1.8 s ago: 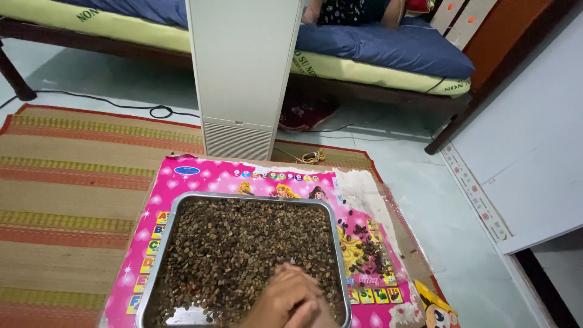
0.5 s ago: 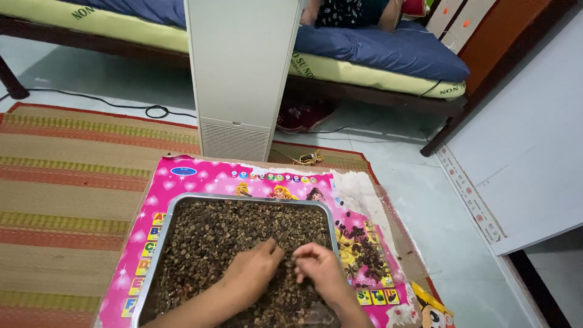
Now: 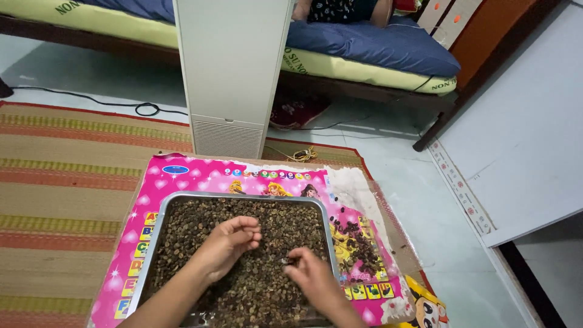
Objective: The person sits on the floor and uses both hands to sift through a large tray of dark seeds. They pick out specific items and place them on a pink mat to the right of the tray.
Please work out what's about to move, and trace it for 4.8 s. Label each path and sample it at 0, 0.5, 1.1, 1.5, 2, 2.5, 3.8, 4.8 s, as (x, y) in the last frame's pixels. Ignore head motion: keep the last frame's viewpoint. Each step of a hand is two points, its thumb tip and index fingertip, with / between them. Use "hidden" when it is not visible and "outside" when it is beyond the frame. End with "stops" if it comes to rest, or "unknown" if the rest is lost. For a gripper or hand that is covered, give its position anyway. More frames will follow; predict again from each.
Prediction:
small bunch of dark seeds: (288, 261) (311, 275) hidden hidden hidden hidden (272, 237) hidden
left hand: (253, 233)/(258, 224) (255, 283)/(253, 274) (263, 283)/(263, 267) (267, 277)/(268, 269) (247, 244)/(240, 250) (212, 238)/(200, 256) (222, 237)/(216, 241) (210, 237)/(209, 238)
right hand: (290, 270)/(291, 258) (310, 261)/(302, 265) (305, 260)/(298, 263) (304, 262)/(297, 257) (307, 255)/(309, 269) (292, 244)/(281, 245) (268, 225)/(261, 223) (227, 251)/(232, 243)

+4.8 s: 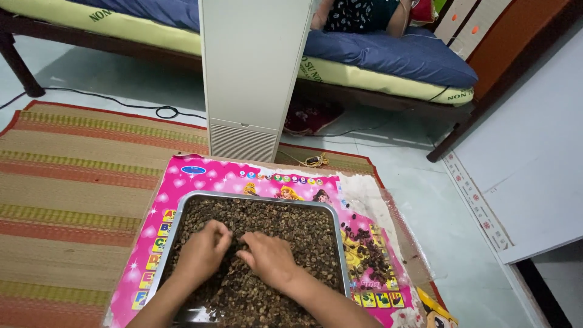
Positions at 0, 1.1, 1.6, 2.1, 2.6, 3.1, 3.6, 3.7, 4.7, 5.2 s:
small bunch of dark seeds: hidden hidden hidden (266, 245) hidden hidden hidden hidden hidden (261, 257)
left hand: (225, 237)/(224, 237) (228, 241)/(214, 244) (203, 222)/(216, 227) (234, 268)/(223, 254) (190, 234)/(188, 253) (235, 287)/(222, 278) (215, 294)/(204, 283) (218, 298)/(206, 285) (204, 303)/(192, 294) (214, 260)/(222, 268)
right hand: (241, 252)/(246, 243) (249, 227)/(245, 235) (235, 239)/(236, 244) (262, 228)/(254, 243) (239, 264)/(246, 263) (254, 244)/(246, 251) (236, 279)/(237, 272) (237, 281)/(241, 275) (229, 271)/(234, 274) (251, 244)/(244, 245)

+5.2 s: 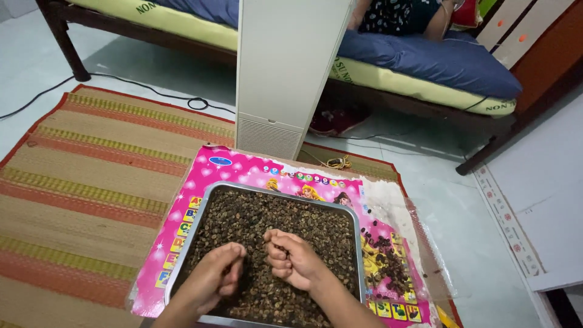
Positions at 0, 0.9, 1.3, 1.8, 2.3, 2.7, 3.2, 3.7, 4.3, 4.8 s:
small bunch of dark seeds: (283, 251) (371, 257) (395, 266) hidden hidden hidden hidden hidden hidden hidden
left hand: (237, 249)/(244, 257) (283, 304)/(287, 300) (220, 277)/(211, 252) (278, 266)/(293, 234) (259, 299)/(267, 278) (244, 304)/(238, 265) (230, 299)/(232, 271) (316, 292)/(328, 264) (231, 295)/(232, 272) (301, 301)/(307, 283)
right hand: (274, 238)/(268, 238) (365, 240)/(361, 250) (390, 266)/(394, 255) (353, 285)/(351, 273) (344, 293)/(343, 283) (350, 298)/(347, 288) (435, 287)/(431, 276) (374, 289)/(370, 275) (327, 296)/(323, 281) (350, 291)/(349, 280)

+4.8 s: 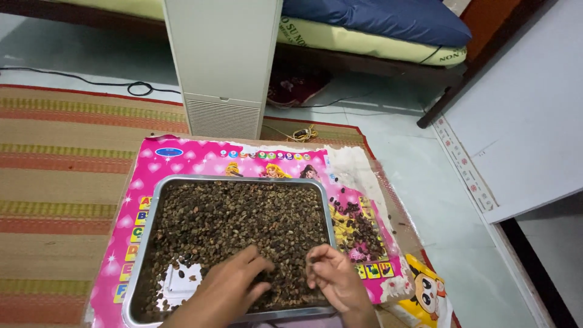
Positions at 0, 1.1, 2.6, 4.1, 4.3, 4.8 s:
left hand: (262, 288)/(267, 269) (242, 239)/(256, 225) (255, 236)/(254, 228) (246, 231)/(246, 223) (249, 237)/(249, 228) (216, 191)/(219, 205)
right hand: (312, 268)/(310, 257) (313, 254)/(301, 251) (287, 226)/(281, 228) (266, 242)/(271, 238) (278, 229)/(278, 228) (275, 230)/(269, 224)

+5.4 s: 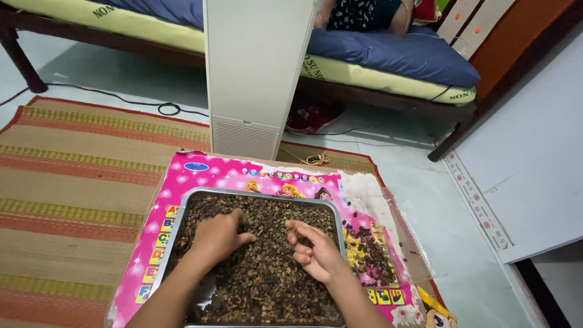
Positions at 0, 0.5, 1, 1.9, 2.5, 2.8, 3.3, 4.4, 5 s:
small bunch of dark seeds: (303, 241) (298, 233) (294, 224) (297, 225) hidden hidden hidden hidden (287, 232)
left hand: (253, 237)/(239, 225) (234, 200)/(233, 208) (238, 241)/(230, 243) (259, 241)/(252, 233) (251, 227)/(249, 227) (257, 241)/(248, 236) (236, 210)/(235, 219) (262, 209)/(257, 210) (250, 204)/(256, 212)
right hand: (300, 228)/(290, 225) (269, 237)/(261, 229) (289, 213)/(280, 210) (294, 206)/(285, 211) (286, 210)/(281, 216) (284, 213)/(275, 213) (291, 209)/(282, 210) (284, 205)/(280, 202) (284, 214)/(277, 220)

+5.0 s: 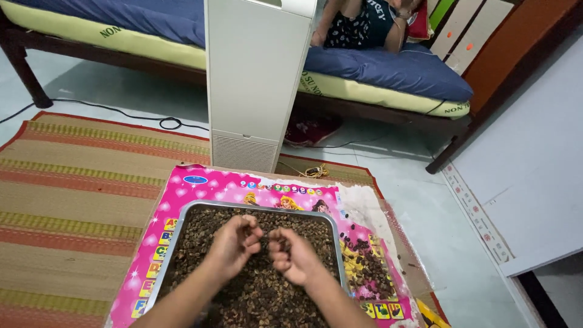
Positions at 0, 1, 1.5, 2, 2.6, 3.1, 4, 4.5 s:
small bunch of dark seeds: (283, 247) (371, 268) hidden hidden hidden hidden hidden hidden
left hand: (247, 219)/(253, 227) (198, 286)/(199, 278) outside/(212, 303) (259, 296)/(266, 256) (206, 327)/(204, 316) (254, 304)/(261, 269) (249, 288)/(251, 281) (272, 270)/(275, 266)
right hand: (281, 229)/(273, 235) (364, 267)/(362, 258) outside/(319, 298) (283, 303)/(280, 254) (310, 324)/(303, 314) (268, 309)/(264, 272) (283, 280)/(280, 266) (315, 261)/(308, 257)

